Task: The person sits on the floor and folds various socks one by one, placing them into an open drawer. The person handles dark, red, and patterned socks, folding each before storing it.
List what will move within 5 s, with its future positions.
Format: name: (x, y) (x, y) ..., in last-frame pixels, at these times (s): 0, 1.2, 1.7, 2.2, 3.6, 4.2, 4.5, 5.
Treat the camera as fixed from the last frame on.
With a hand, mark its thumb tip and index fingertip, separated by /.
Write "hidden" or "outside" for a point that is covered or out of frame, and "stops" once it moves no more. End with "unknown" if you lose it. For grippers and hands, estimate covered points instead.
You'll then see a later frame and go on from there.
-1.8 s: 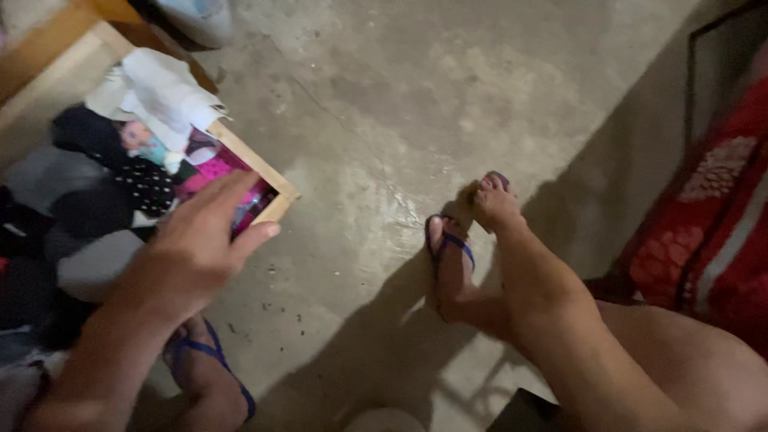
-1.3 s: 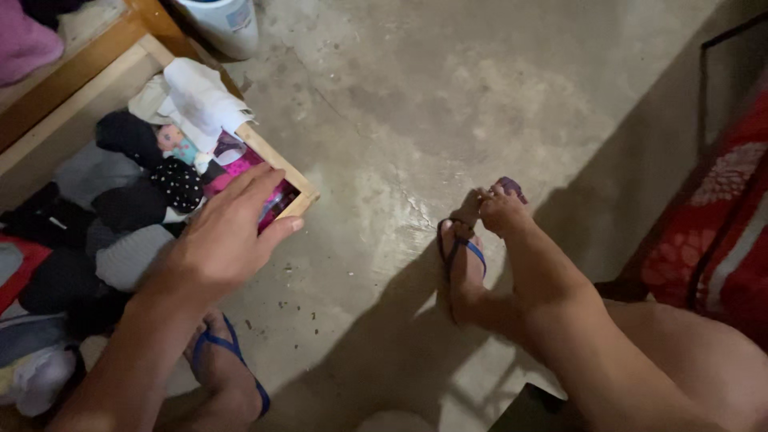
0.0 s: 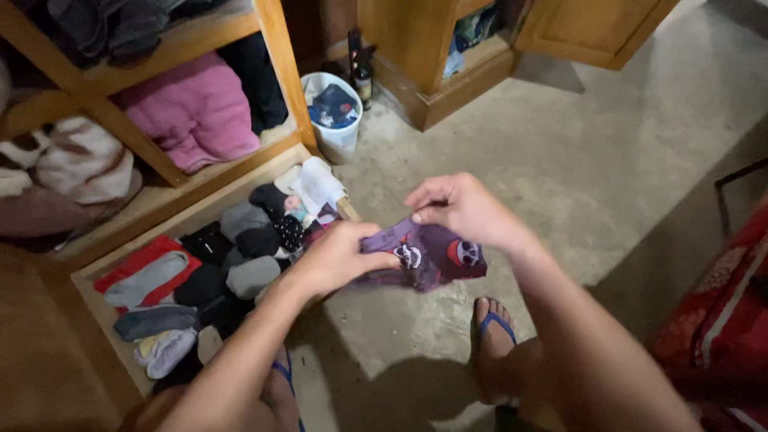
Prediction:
purple skull-patterned sock: (426, 254) (363, 216) (354, 230) (382, 194) (363, 193) (359, 207) (361, 194) (362, 179)
left hand: (393, 261)/(384, 237) (369, 203)/(368, 204) (349, 198)/(359, 193) (368, 196)/(366, 198) (315, 184)/(318, 178) (307, 186)/(309, 173) (298, 184)/(297, 155) (282, 174)/(292, 161)
right hand: (415, 219)/(408, 208) (383, 196)/(377, 205) (363, 199)/(359, 193) (413, 172)/(409, 173) (427, 144)/(426, 148) (412, 184)/(413, 143) (423, 165)/(440, 85) (437, 147)/(431, 137)

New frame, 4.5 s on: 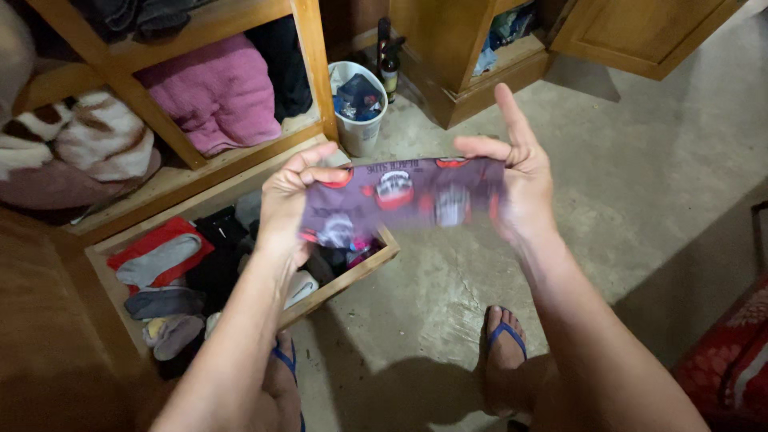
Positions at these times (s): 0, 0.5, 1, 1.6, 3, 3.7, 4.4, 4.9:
purple skull-patterned sock: (402, 196) (403, 179) (398, 190) (434, 228) (386, 204) (379, 186) (390, 176) (363, 182)
charcoal black folded sock: (282, 183) (282, 183) (282, 183) (282, 183) (282, 183) (282, 183) (262, 177) (259, 182)
left hand: (336, 177)/(337, 147) (320, 165)/(332, 153) (332, 175)/(333, 169) (421, 224)/(427, 218) (363, 173)/(357, 168) (276, 189)/(263, 193) (265, 178)/(248, 187) (278, 182)/(252, 201)
right hand: (470, 171)/(500, 88) (484, 152)/(479, 141) (460, 160)/(461, 140) (448, 184)/(443, 131) (395, 207)/(393, 199) (389, 187)/(384, 176) (399, 181)/(392, 173) (374, 185)/(369, 179)

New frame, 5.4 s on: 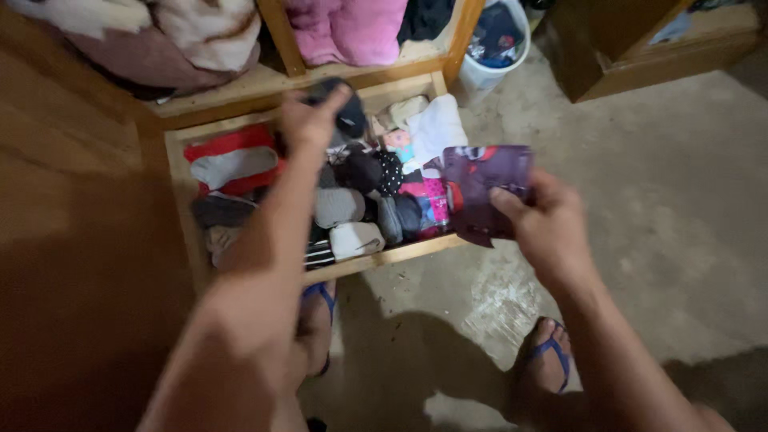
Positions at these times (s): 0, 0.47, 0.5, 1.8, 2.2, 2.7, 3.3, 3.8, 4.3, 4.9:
purple skull-patterned sock: (486, 192) (341, 144) (331, 140) (290, 128) (265, 125) stops
charcoal black folded sock: (341, 106) (188, 112) (187, 107) (144, 41) (136, 45) (127, 55) (146, 78) (103, 65) (85, 58) (143, 79)
gray folded sock: (322, 122) (253, 146) (254, 142) (255, 102) (250, 97) (242, 102) (248, 129) (311, 122) (300, 132) (277, 150)
left hand: (345, 90)/(310, 96) (241, 71)/(230, 76) (242, 71)/(236, 75) (232, 8)/(214, 18) (233, 1)/(216, 10) (226, 5)/(213, 18) (246, 35)/(252, 25) (186, 6)/outside (188, 5)/outside (255, 51)/(241, 31)
right hand: (496, 193)/(494, 181) (421, 130)/(418, 116) (412, 125)/(410, 112) (358, 123)/(378, 112) (343, 171)/(368, 126) (340, 157)/(354, 126) (343, 83)/(321, 87) (323, 130)/(328, 95) (308, 137)/(313, 115) (345, 69)/(317, 74)

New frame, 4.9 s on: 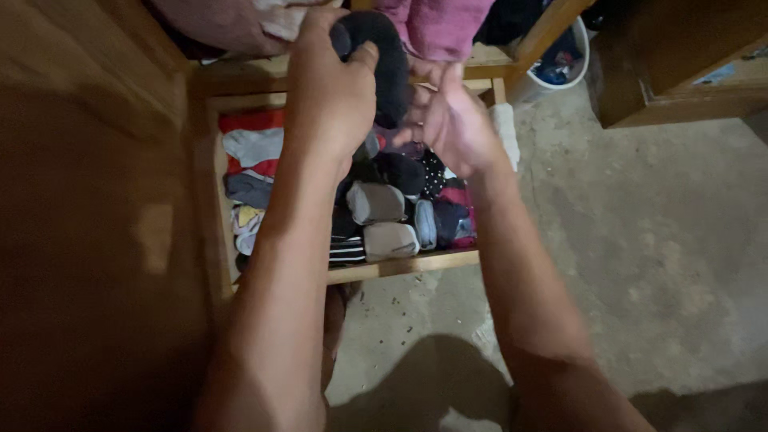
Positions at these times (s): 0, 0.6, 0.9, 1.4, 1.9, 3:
charcoal black folded sock: (378, 62) (408, 160) (441, 133) (403, 173) (421, 163) (423, 175)
left hand: (371, 39)/(357, 15) (383, 18)/(370, 30) (430, 141)/(413, 123) (430, 129)/(402, 115) (434, 134)/(409, 112) (455, 146)/(423, 137)
right hand: (445, 73)/(406, 72) (415, 175)/(422, 147) (439, 150)/(451, 126) (390, 164)/(396, 139) (408, 175)/(413, 146) (489, 174)/(490, 155)

